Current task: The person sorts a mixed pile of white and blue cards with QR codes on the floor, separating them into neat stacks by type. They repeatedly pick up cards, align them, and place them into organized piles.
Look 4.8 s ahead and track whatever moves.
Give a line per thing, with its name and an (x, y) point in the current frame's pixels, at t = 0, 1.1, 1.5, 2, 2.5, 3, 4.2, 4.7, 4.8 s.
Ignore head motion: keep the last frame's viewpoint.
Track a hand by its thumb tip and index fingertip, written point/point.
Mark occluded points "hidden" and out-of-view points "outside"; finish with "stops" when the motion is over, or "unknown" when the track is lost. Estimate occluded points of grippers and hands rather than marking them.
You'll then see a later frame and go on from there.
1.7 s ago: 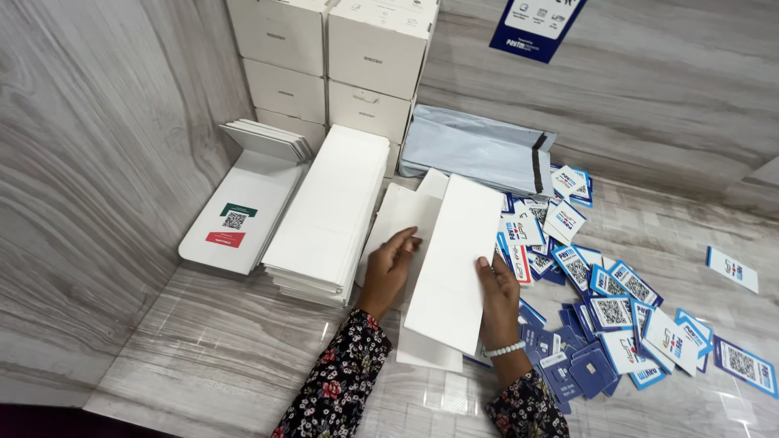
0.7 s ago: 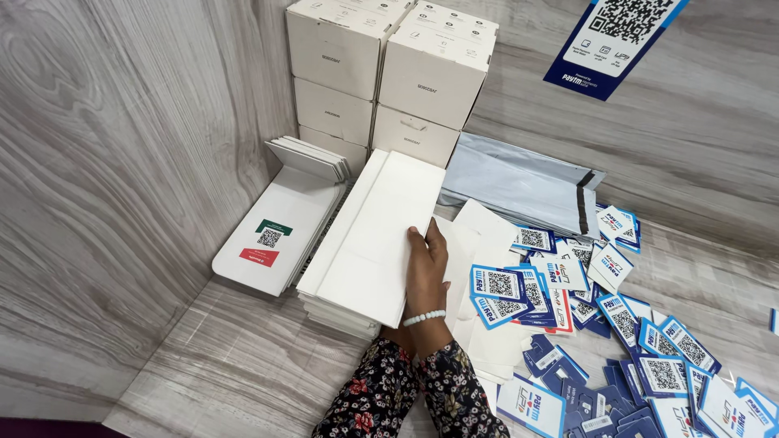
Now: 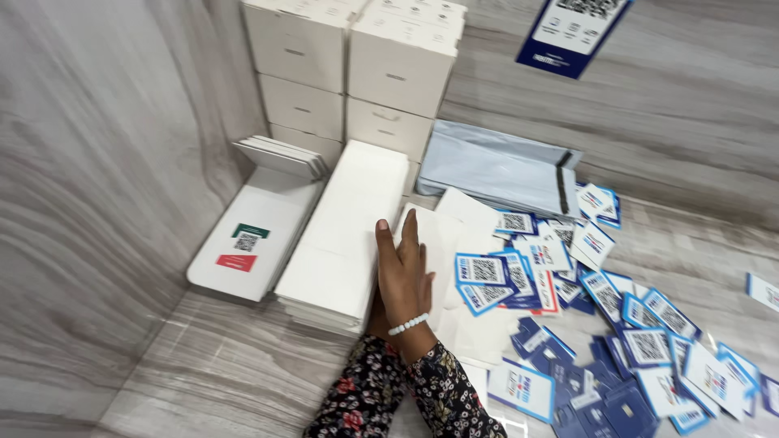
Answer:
bunch of white paper sheets: (453, 237) (453, 237) (604, 322) (579, 307) (520, 291) (529, 305) (551, 306) (517, 288) (519, 287)
left hand: (439, 276)/(422, 243) (540, 315)/(535, 285) (506, 287)/(502, 268) (502, 279)/(496, 256) (465, 274)/(469, 256) (473, 275)/(477, 265) (472, 272)/(474, 257) stops
right hand: (382, 235)/(414, 220) (582, 309)/(617, 303) (523, 328)/(592, 304) (538, 306)/(538, 296) (567, 311)/(585, 303) (539, 317)/(603, 298) (536, 307)/(551, 292) (518, 303)/(539, 301) (525, 315)/(582, 315)

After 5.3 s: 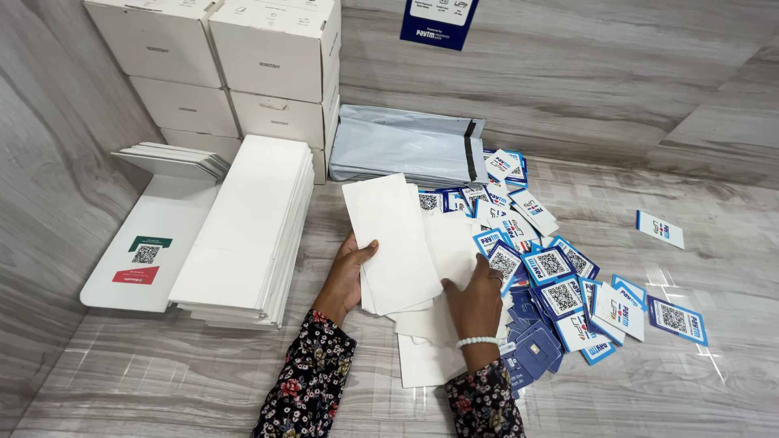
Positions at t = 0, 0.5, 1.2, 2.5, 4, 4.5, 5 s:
bunch of white paper sheets: (393, 243) (395, 249) (406, 257) (388, 258) (377, 253) (378, 253) (386, 247)
red Airtel QR card: hidden hidden hidden (454, 259) (454, 259) (487, 256) (466, 262)
left hand: (378, 243)/(378, 227) (384, 251)/(373, 216) (384, 239)/(379, 222) (380, 247)/(382, 224) (364, 239)/(362, 217) (364, 239)/(363, 218) (354, 221)/(351, 219)
right hand: (443, 280)/(483, 254) (521, 261)/(528, 249) (433, 263)/(452, 244) (513, 255)/(524, 249) (419, 317)/(483, 287) (469, 276)/(475, 293) (392, 286)/(409, 262)

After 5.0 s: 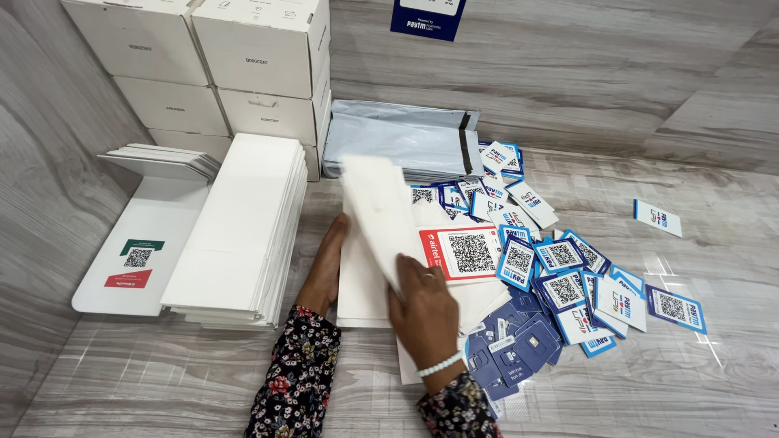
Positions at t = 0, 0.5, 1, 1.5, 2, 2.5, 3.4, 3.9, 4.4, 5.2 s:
bunch of white paper sheets: (380, 241) (361, 238) (360, 238) (360, 237) (359, 237) (361, 238) (403, 279) (386, 242) stops
red Airtel QR card: (463, 254) (463, 254) (463, 254) (463, 254) (482, 238) (473, 253) stops
left hand: (347, 215)/(344, 214) (344, 225)/(338, 219) (344, 226)/(338, 219) (344, 225)/(339, 218) (343, 225)/(335, 221) (343, 228)/(339, 220) (395, 252)/(398, 242) (372, 231)/(367, 220) (364, 228)/(362, 219) (365, 230)/(364, 222)
right hand: (387, 280)/(403, 256) (408, 275)/(442, 243) (442, 269)/(467, 251) (435, 308)/(502, 259) (445, 292)/(493, 257) (535, 250)/(560, 235) (513, 254)/(517, 241) (463, 270)/(497, 254) (483, 272)/(501, 265) (482, 274)/(558, 236)

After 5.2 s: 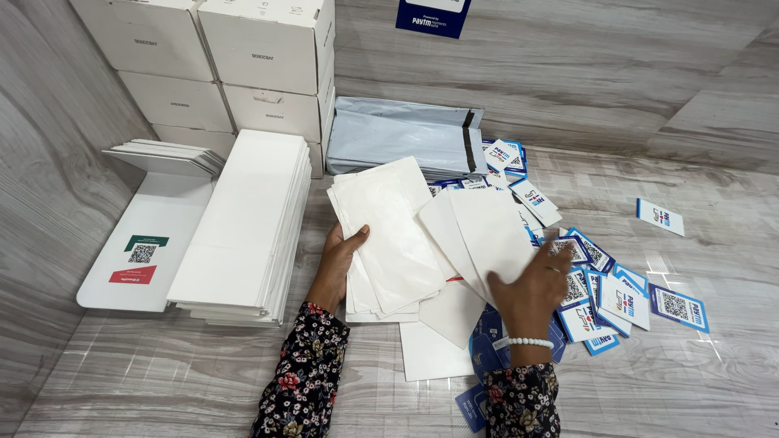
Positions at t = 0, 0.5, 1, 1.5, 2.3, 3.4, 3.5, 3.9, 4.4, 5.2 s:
bunch of white paper sheets: (388, 238) (387, 240) (387, 241) (392, 249) (417, 257) (414, 271) (414, 273) (400, 305) (394, 300) (395, 271)
left hand: (369, 228)/(367, 219) (371, 228)/(369, 219) (369, 229)/(367, 220) (369, 230)/(368, 219) (377, 233)/(381, 224) (365, 214)/(386, 247) (365, 220)/(392, 241) (357, 212)/(369, 209) (365, 226)/(366, 213) (352, 216)/(367, 216)
right hand: (485, 273)/(562, 235) (452, 280)/(515, 237) (449, 277)/(511, 234) (433, 271)/(463, 239) (482, 257)/(487, 241) (423, 267)/(443, 228) (422, 268)/(445, 228) (407, 281)/(415, 252) (412, 269)/(417, 248) (406, 278)/(419, 242)

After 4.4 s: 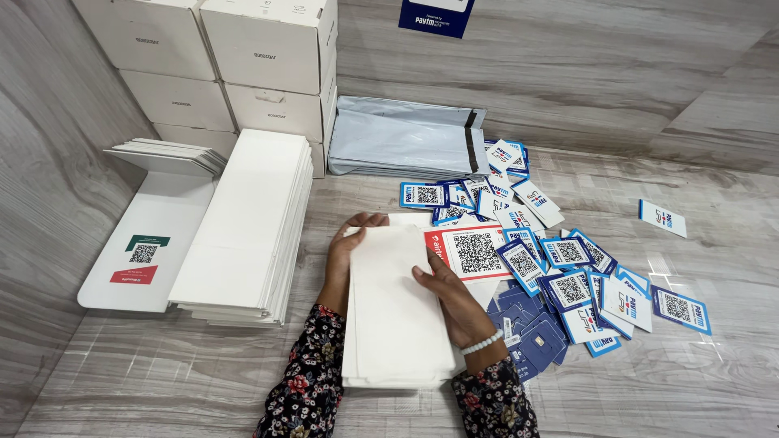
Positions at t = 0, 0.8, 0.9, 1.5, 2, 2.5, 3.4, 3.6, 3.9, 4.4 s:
bunch of white paper sheets: (396, 302) (394, 271) (392, 274) (371, 277) (361, 273) (365, 275) (360, 253) (360, 252) (358, 244) (343, 223)
left hand: (366, 227)/(367, 214) (354, 217)/(368, 217) (366, 212)/(387, 217) (340, 225)/(338, 211) (330, 224)/(336, 203) (330, 227)/(329, 210) (331, 234)/(314, 202) (332, 234)/(312, 201) (351, 233)/(329, 199) (356, 229)/(347, 216)
right hand: (414, 271)/(418, 249) (408, 279)/(420, 244) (403, 281)/(421, 241) (428, 355)/(410, 247) (402, 354)/(376, 281) (394, 346)/(371, 292) (377, 287)/(401, 253) (377, 290)/(396, 258) (364, 285)/(387, 253) (354, 269)/(377, 241)

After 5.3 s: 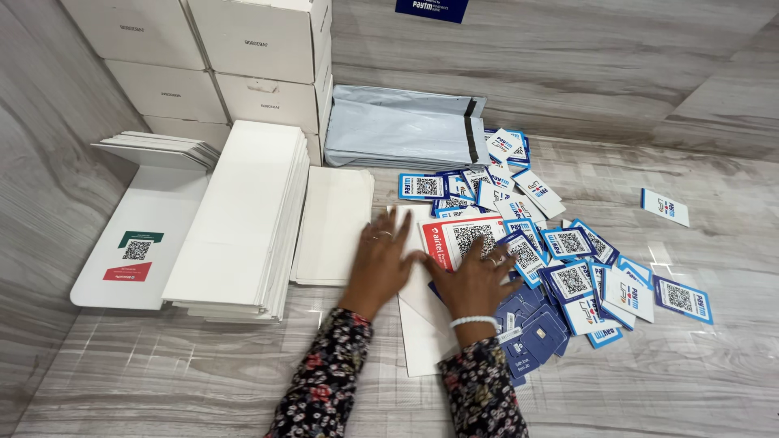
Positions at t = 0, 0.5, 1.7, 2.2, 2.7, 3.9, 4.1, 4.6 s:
long white card: (422, 304) (422, 304) (406, 243) (403, 206) (280, 216) (227, 211) stops
red Airtel QR card: (466, 241) (466, 241) (466, 241) (466, 241) (466, 241) (466, 241) (466, 241) (487, 231)
single white paper sheet: (453, 301) (453, 301) (453, 301) (453, 301) (453, 301) (453, 301) (473, 319) (469, 296)
small blue SIM card: (451, 288) (451, 288) (451, 288) (451, 288) (451, 288) (451, 288) (451, 288) (459, 261)
left hand: (422, 252)/(407, 212) (425, 255)/(407, 218) (383, 222)/(375, 202) (335, 199)/(344, 189) (353, 200)/(361, 189) (450, 277)/(440, 246) (452, 275)/(447, 245) (440, 261)/(439, 234)
right hand: (423, 257)/(483, 232) (497, 252)/(536, 239) (394, 272)/(429, 232) (434, 240)/(427, 224) (292, 275)/(316, 225) (476, 280)/(511, 272) (479, 271)/(511, 265) (488, 267)/(489, 258)

